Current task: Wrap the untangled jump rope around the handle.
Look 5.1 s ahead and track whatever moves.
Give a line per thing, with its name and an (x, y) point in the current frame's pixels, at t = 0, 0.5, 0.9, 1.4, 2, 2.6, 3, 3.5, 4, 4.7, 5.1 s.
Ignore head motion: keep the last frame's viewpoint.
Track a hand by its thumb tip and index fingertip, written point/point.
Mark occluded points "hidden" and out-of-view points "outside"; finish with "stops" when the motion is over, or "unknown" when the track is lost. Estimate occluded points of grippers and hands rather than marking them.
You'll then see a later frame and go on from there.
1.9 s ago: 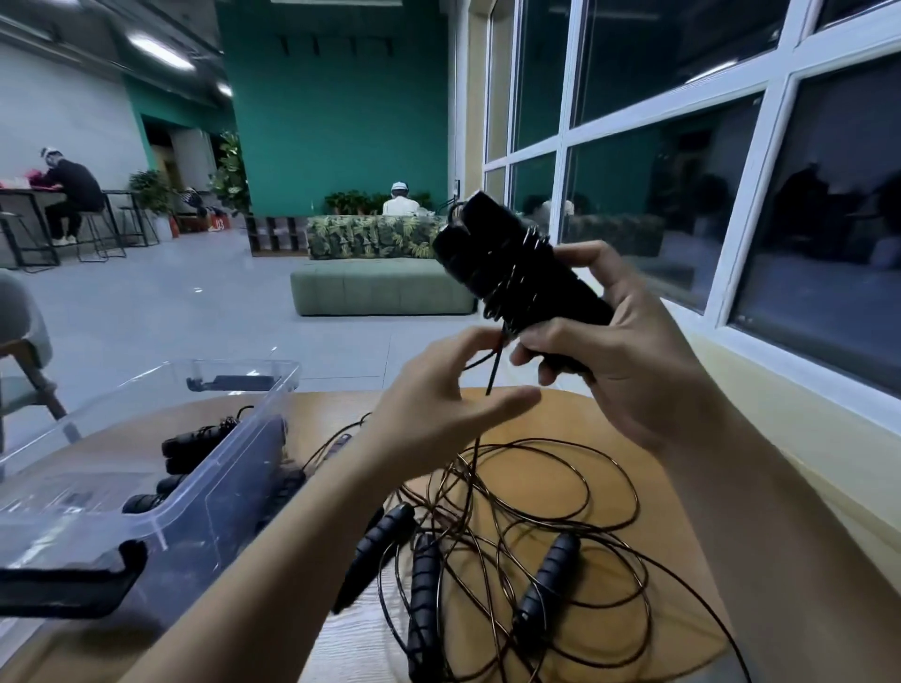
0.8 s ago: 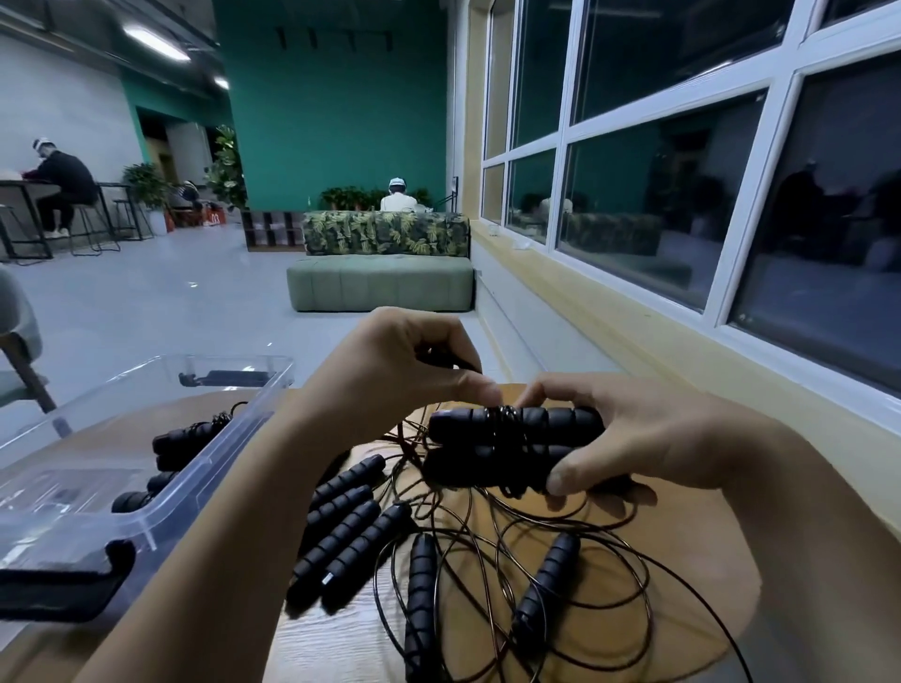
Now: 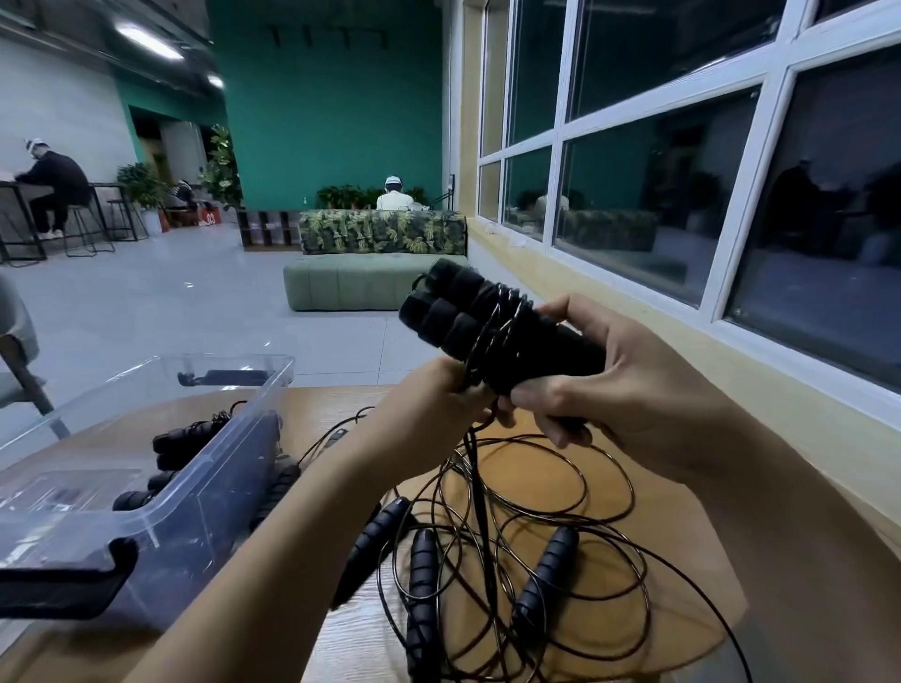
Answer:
black jump rope with foam handles: (498, 335) (554, 308) (557, 340) (537, 394) (516, 449) (524, 329) (501, 345) (519, 329) (530, 355) (450, 471) (440, 372)
left hand: (492, 393)/(505, 418) (521, 395)/(511, 435) (487, 388)/(466, 431) (457, 376)/(455, 409) (467, 404)/(456, 418) (510, 379)/(515, 362) (490, 382)/(507, 382) (516, 378)/(518, 417) (499, 430)/(487, 454) (440, 389)/(427, 418) (436, 408)/(444, 417)
right hand: (519, 410)/(521, 344) (550, 351)/(591, 314) (560, 375)/(587, 341) (548, 428)/(561, 388) (590, 500)/(536, 443) (545, 358)/(543, 334) (539, 366)/(518, 350) (557, 345)/(538, 341) (539, 374)/(564, 351) (495, 481)/(475, 440) (477, 402)/(471, 366)

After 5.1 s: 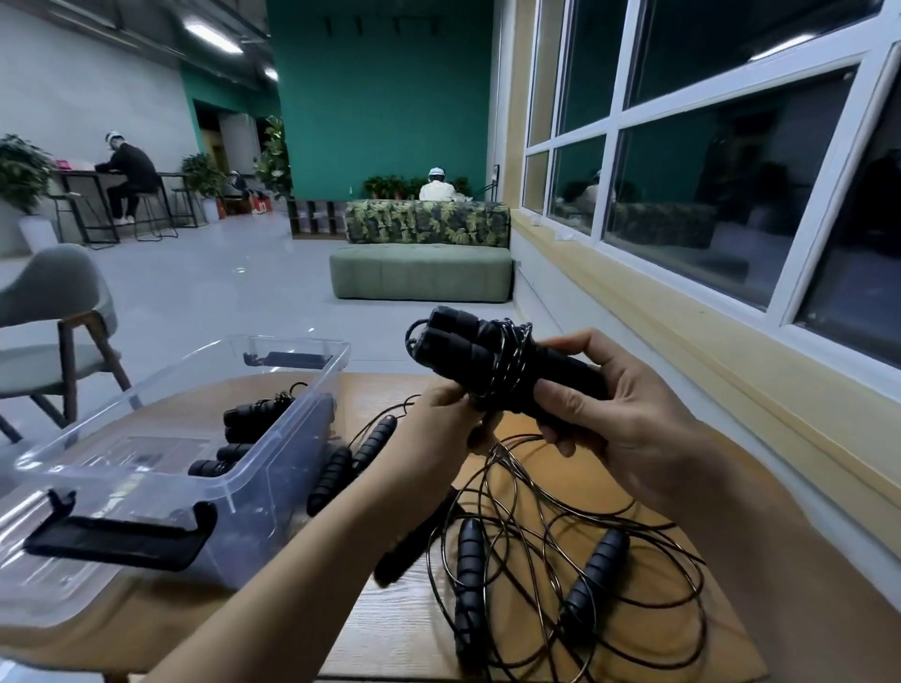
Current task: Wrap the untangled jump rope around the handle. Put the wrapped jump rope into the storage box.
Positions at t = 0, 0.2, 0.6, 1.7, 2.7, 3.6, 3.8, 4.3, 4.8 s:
black jump rope with foam handles: (504, 365) (462, 338) (291, 287) (264, 399) (263, 422) (267, 404) (268, 399) (258, 410) (264, 411)
left hand: (495, 400)/(507, 410) (492, 388)/(493, 380) (350, 292)/(326, 300) (257, 420)/(277, 376) (275, 420)/(283, 403) unknown
right hand: (545, 397)/(536, 361) (502, 382)/(503, 343) (348, 343)/(365, 318) (280, 417)/(280, 412) (276, 419)/(278, 411) (289, 436)/(257, 416) (315, 427)/(276, 387) (278, 432)/(272, 414) (399, 410)/(380, 395)

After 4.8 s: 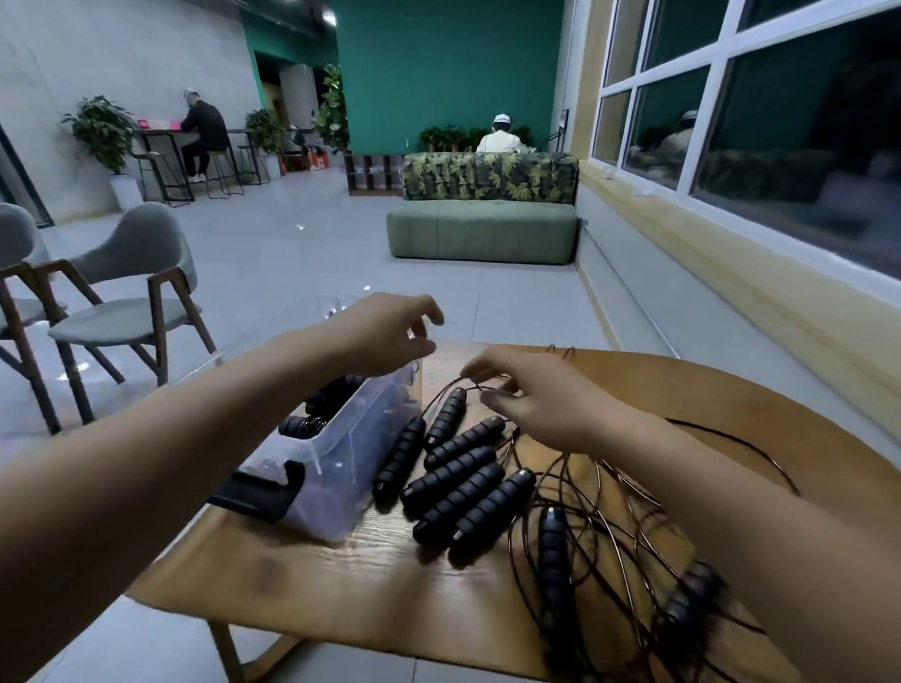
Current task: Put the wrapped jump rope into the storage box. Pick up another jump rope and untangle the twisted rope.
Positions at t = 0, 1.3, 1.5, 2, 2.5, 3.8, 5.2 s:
black jump rope with foam handles: (400, 459) (415, 478) (417, 480) (580, 456) (713, 497) (837, 455) (779, 479)
left hand: (433, 342)/(438, 319) (427, 442)/(417, 400) (465, 416)/(416, 389) (568, 418)/(554, 401) (615, 443)/(599, 400) (567, 422)/(547, 432) (611, 431)/(597, 437)
right hand: (485, 392)/(464, 374) (664, 533)/(653, 525) (664, 525)/(653, 519) (644, 484)/(637, 462) (670, 489)/(663, 473) (767, 388)/(756, 398) (706, 418)/(695, 422)

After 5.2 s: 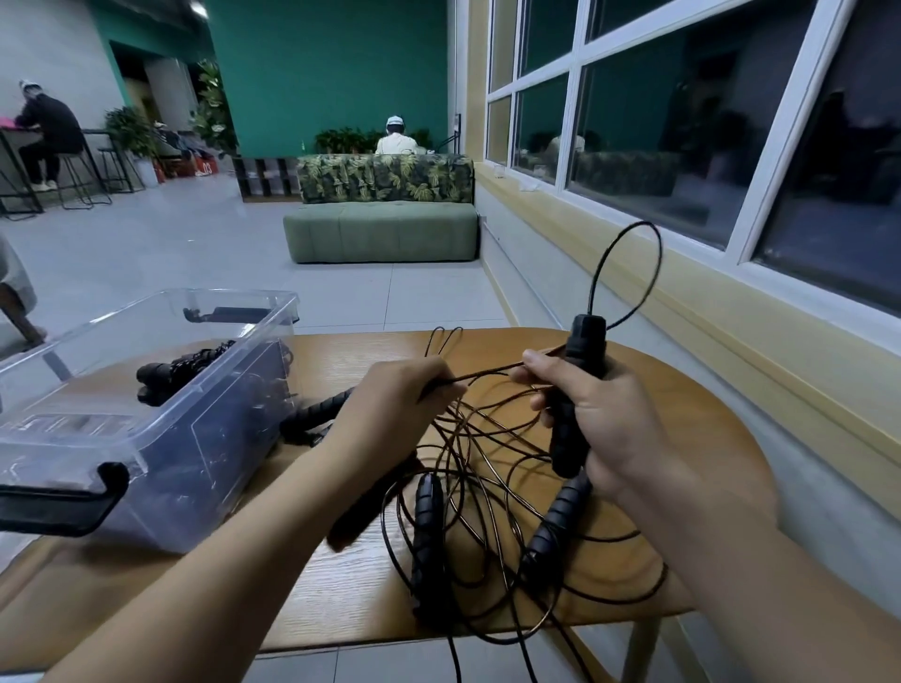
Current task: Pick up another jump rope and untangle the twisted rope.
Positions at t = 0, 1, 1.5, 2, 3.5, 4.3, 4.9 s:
black jump rope with foam handles: (577, 394) (543, 408) (611, 367) (551, 403) (598, 367) (542, 407) (603, 376)
left hand: (461, 385)/(450, 392) (474, 397)/(475, 396) (427, 366)/(423, 369) (489, 396)/(474, 397) (472, 421)/(470, 421) (485, 397)/(489, 386) (454, 372)/(458, 391)
right hand: (532, 357)/(531, 365) (493, 383)/(494, 386) (574, 322)/(569, 319) (505, 372)/(506, 375) (556, 333)/(556, 343) (494, 380)/(494, 380) (565, 331)/(561, 336)

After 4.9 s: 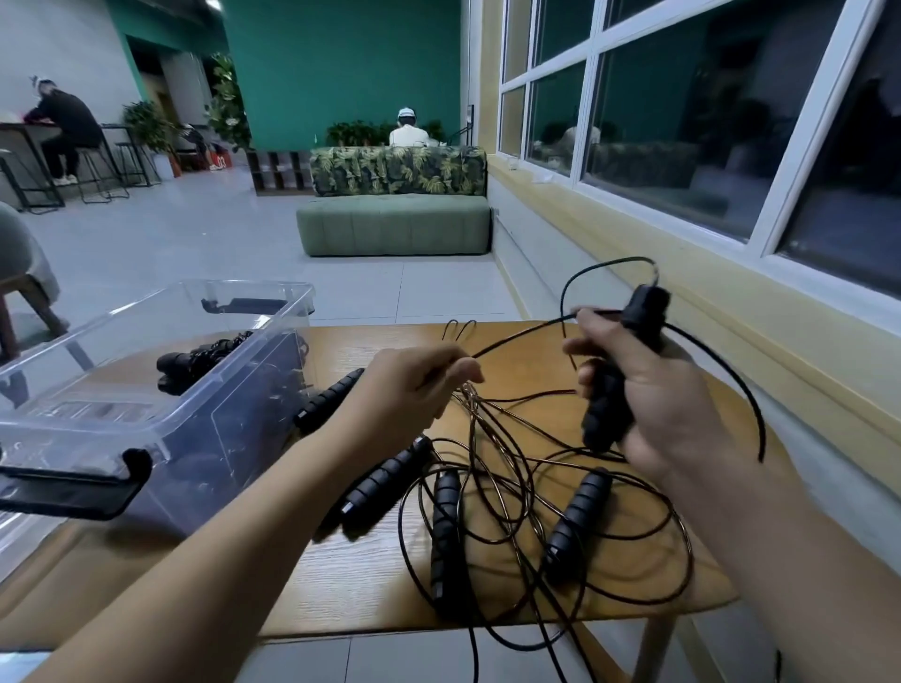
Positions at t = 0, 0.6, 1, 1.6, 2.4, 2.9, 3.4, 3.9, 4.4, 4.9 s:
black jump rope with foam handles: (625, 369) (641, 356) (606, 387) (634, 376) (660, 355) (573, 412) (668, 356) (570, 412) (670, 348) (569, 415)
left hand: (472, 363)/(476, 382) (505, 392)/(517, 406) (525, 376)/(542, 395) (503, 424)/(515, 432) (506, 424)/(515, 431) (520, 427)/(525, 439) (477, 404)/(487, 411) (508, 422)/(516, 424) (488, 422)/(497, 421) (502, 425)/(508, 428)
right hand: (587, 322)/(582, 328) (601, 317)/(597, 319) (561, 352)/(557, 355) (593, 336)/(588, 339) (611, 315)/(608, 324) (518, 396)/(525, 400) (627, 312)/(623, 314) (508, 396)/(521, 399) (623, 308)/(617, 310) (509, 405)/(514, 402)

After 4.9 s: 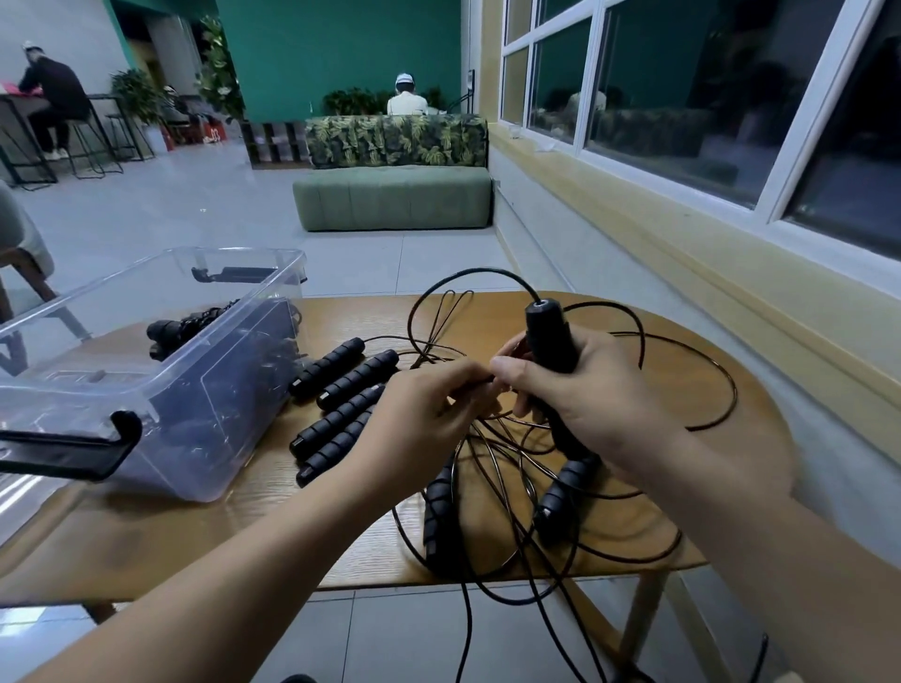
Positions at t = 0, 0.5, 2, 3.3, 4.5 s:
black jump rope with foam handles: (560, 376) (647, 312) (592, 343) (652, 316) (607, 340)
left hand: (493, 387)/(499, 390) (487, 390)/(495, 388) (527, 404)/(517, 414) (506, 404)/(507, 412) (479, 373)/(492, 381)
right hand: (499, 366)/(504, 363) (594, 279)/(588, 283) (540, 318)/(534, 316) (602, 275)/(610, 281) (557, 307)/(550, 304)

